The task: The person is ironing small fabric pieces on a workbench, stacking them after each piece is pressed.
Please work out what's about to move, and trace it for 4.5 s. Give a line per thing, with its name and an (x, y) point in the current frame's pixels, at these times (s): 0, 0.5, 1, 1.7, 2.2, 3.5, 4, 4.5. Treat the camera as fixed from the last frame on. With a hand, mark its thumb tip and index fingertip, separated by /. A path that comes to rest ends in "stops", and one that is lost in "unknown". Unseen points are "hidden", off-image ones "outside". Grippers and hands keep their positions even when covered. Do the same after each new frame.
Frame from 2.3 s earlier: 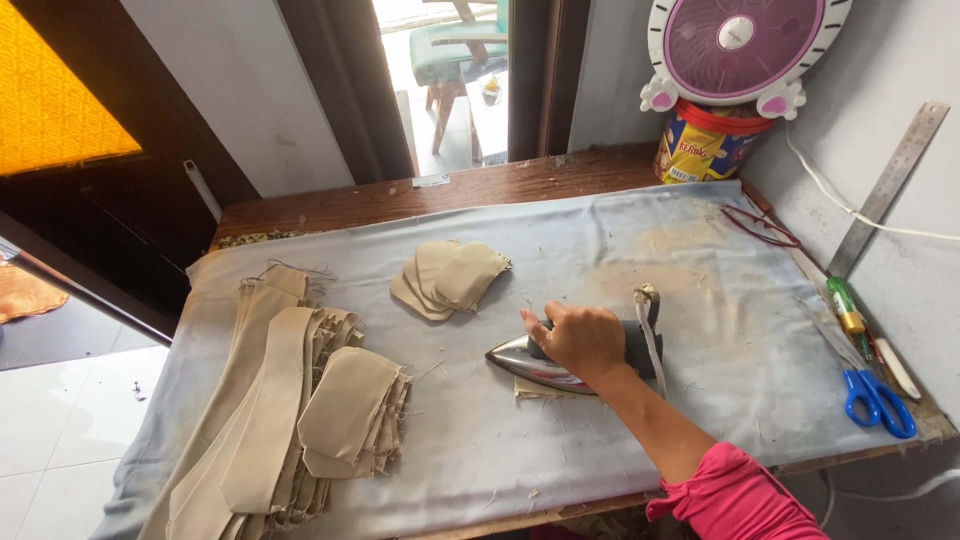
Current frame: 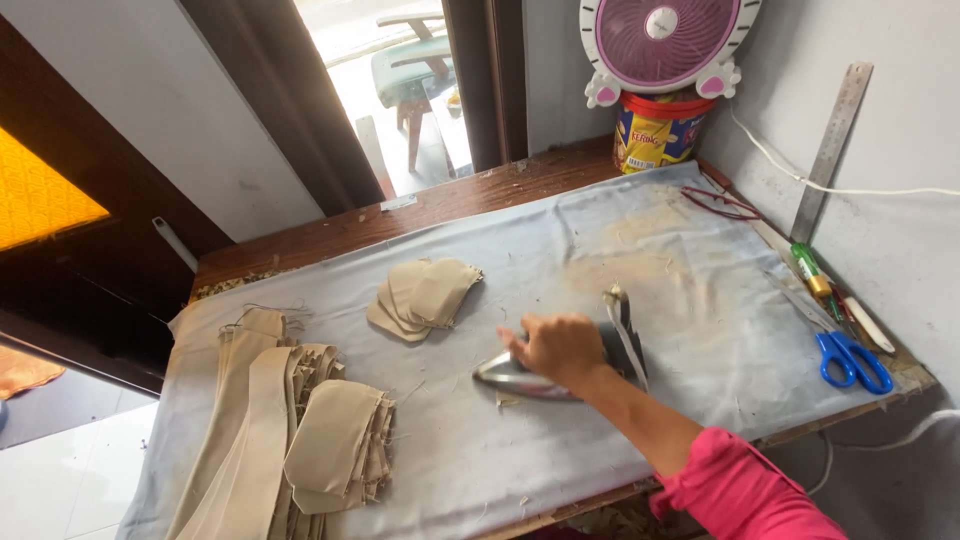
clothes iron: (558, 368) (623, 317) (647, 293) (643, 281) (639, 284) (533, 401) (542, 390) (559, 378)
beige fabric piece: (513, 399) (513, 399) (521, 370) (305, 448) stops
beige fabric piece: (444, 291) (444, 291) (444, 291) (444, 291) (452, 292) hidden (510, 431) (510, 431)
right hand: (504, 341)/(535, 343) (568, 279)/(594, 285) (603, 246)/(626, 257) (599, 236)/(620, 247) (596, 238)/(620, 251) (475, 366)/(517, 373) (492, 354)/(529, 366) (513, 336)/(547, 353)

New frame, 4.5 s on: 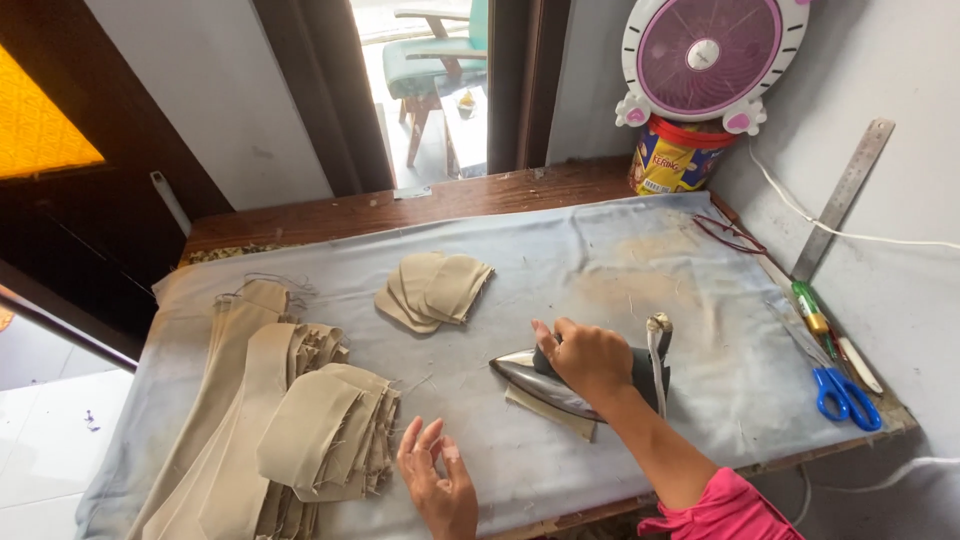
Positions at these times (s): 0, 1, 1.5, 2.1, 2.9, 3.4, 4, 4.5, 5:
clothes iron: (579, 378) (635, 306) (634, 299) (632, 294) (634, 344) (560, 380) (645, 371) (663, 344) (664, 347)
beige fabric piece: (549, 413) (551, 380) (306, 431) (296, 434) stops
beige fabric piece: (458, 287) (458, 287) (458, 287) (468, 284) (572, 387) (572, 387) (572, 387) (589, 392) (609, 381)
left hand: (446, 443)/(441, 423) (512, 380)/(501, 383) (323, 459)/(287, 453) (447, 311)/(420, 307) (468, 436)/(460, 419) (442, 454)/(431, 439) (480, 419)/(485, 402) (530, 393)/(516, 357) (522, 387)/(518, 383)
right hand: (537, 332)/(568, 353) (602, 252)/(620, 269) (601, 249)/(618, 265) (599, 245)/(617, 265) (578, 294)/(607, 320) (505, 348)/(548, 358) (593, 338)/(630, 352) (620, 297)/(648, 319) (619, 296)/(648, 316)

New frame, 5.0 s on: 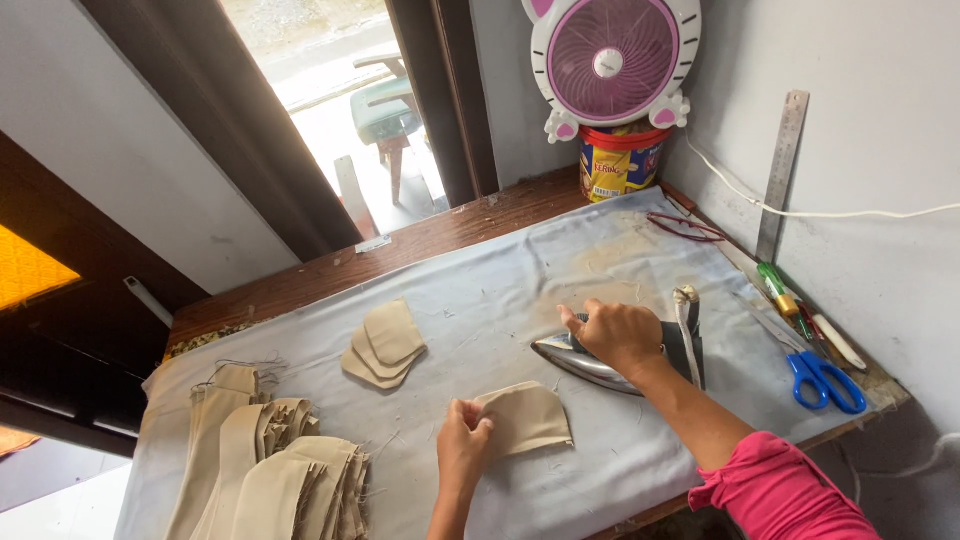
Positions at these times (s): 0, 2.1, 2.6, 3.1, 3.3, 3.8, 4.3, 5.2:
clothes iron: (618, 357) (517, 429) (529, 427) (516, 430) (513, 390) (516, 396) (522, 382) (508, 401)
beige fabric piece: (523, 418) hidden (417, 447) stops
right hand: (564, 314)/(599, 328) (463, 399)/(506, 407) (476, 395)/(519, 406) (457, 402)/(498, 410) (461, 354)/(498, 372) (464, 364)/(502, 377) (471, 348)/(506, 361) (455, 372)/(495, 384)

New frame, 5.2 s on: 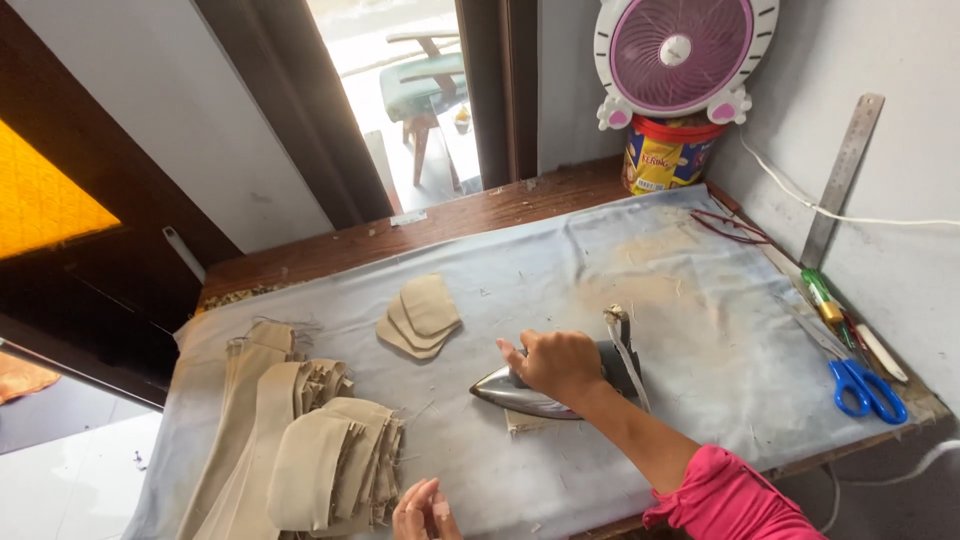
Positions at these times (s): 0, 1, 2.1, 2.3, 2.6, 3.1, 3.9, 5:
clothes iron: (555, 382) (606, 379) (650, 314) (648, 314) (651, 314) (644, 322) (563, 405) (571, 383)
beige fabric piece: (533, 420) (533, 420) (566, 395) (546, 378) (326, 433) (317, 461) stops
left hand: (439, 494)/(438, 484) (452, 479)/(451, 467) (528, 402)/(518, 384) (510, 399)/(506, 397) (319, 470)/(298, 479) (464, 454)/(454, 434) (427, 462)/(429, 448) (429, 462)/(431, 451)
right hand: (504, 349)/(542, 365) (555, 345)/(590, 360) (606, 266)/(628, 283) (605, 266)/(626, 281) (606, 263)/(629, 280) (596, 271)/(616, 299) (512, 371)/(551, 382) (521, 346)/(555, 360)

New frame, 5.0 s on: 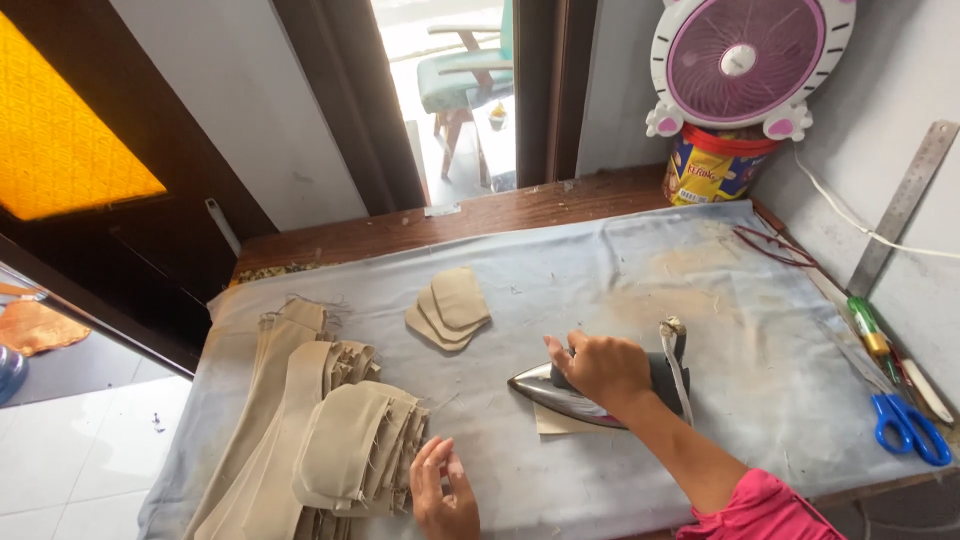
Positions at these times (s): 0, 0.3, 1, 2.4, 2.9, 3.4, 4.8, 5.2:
clothes iron: (600, 390) (601, 416) (605, 386) (678, 336) (683, 336) (681, 331) stops
beige fabric piece: (567, 420) (567, 420) (567, 420) (567, 420) (502, 404) (348, 441) hidden (337, 460)
beige fabric piece: (459, 297) (459, 297) (459, 297) (459, 297) (459, 297) (459, 297) (479, 297) (508, 395)
small stack of beige fabric pieces: (435, 322) (435, 322) (435, 322) (435, 322) (435, 322) (435, 322) (467, 320) (480, 362)
left hand: (450, 455)/(454, 444) (449, 456)/(452, 443) (447, 459)/(450, 446) (518, 419)/(512, 393) (481, 421)/(475, 412) (369, 463)/(340, 451) (475, 319)/(444, 311) (484, 368)/(477, 346)
right hand: (551, 348)/(585, 366) (552, 373)/(589, 388) (557, 342)/(590, 362) (641, 280)/(659, 304) (643, 281)/(663, 303) (640, 279)/(660, 298) stops

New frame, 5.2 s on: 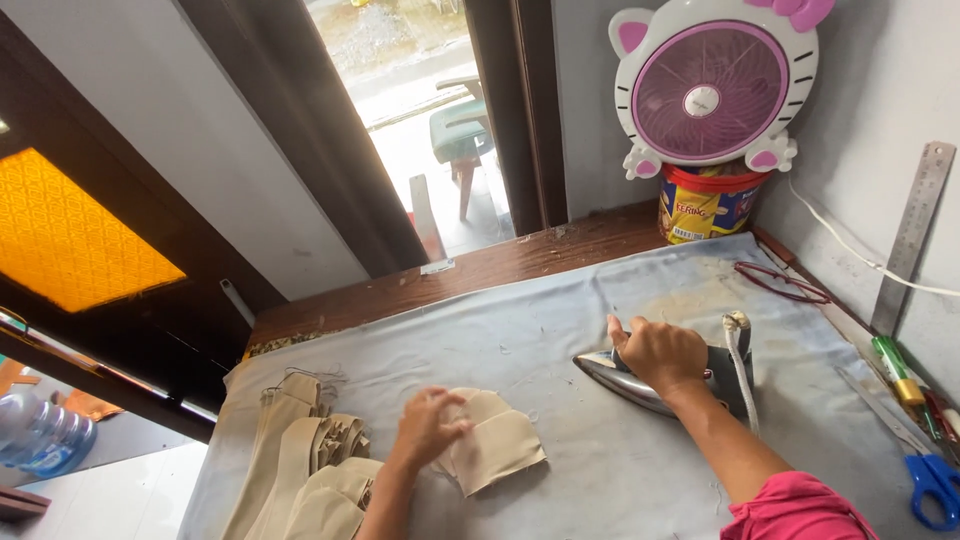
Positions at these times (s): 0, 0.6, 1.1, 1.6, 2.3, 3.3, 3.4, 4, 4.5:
clothes iron: (663, 375) (662, 374) (656, 392) (557, 464) (589, 475) (577, 499) (578, 503) (579, 470) (579, 475)
beige fabric piece: (499, 451) (572, 489) (554, 509) stops
left hand: (469, 427)/(463, 403) (559, 467)/(554, 447) outside/(492, 534) outside outside outside stops
right hand: (614, 322)/(640, 339) (615, 321)/(640, 338) (604, 336)/(631, 362) (507, 424)/(545, 443) (534, 431)/(569, 449) (520, 458)/(564, 476) (521, 463)/(565, 479) (524, 430)/(564, 446) (525, 431)/(566, 448)

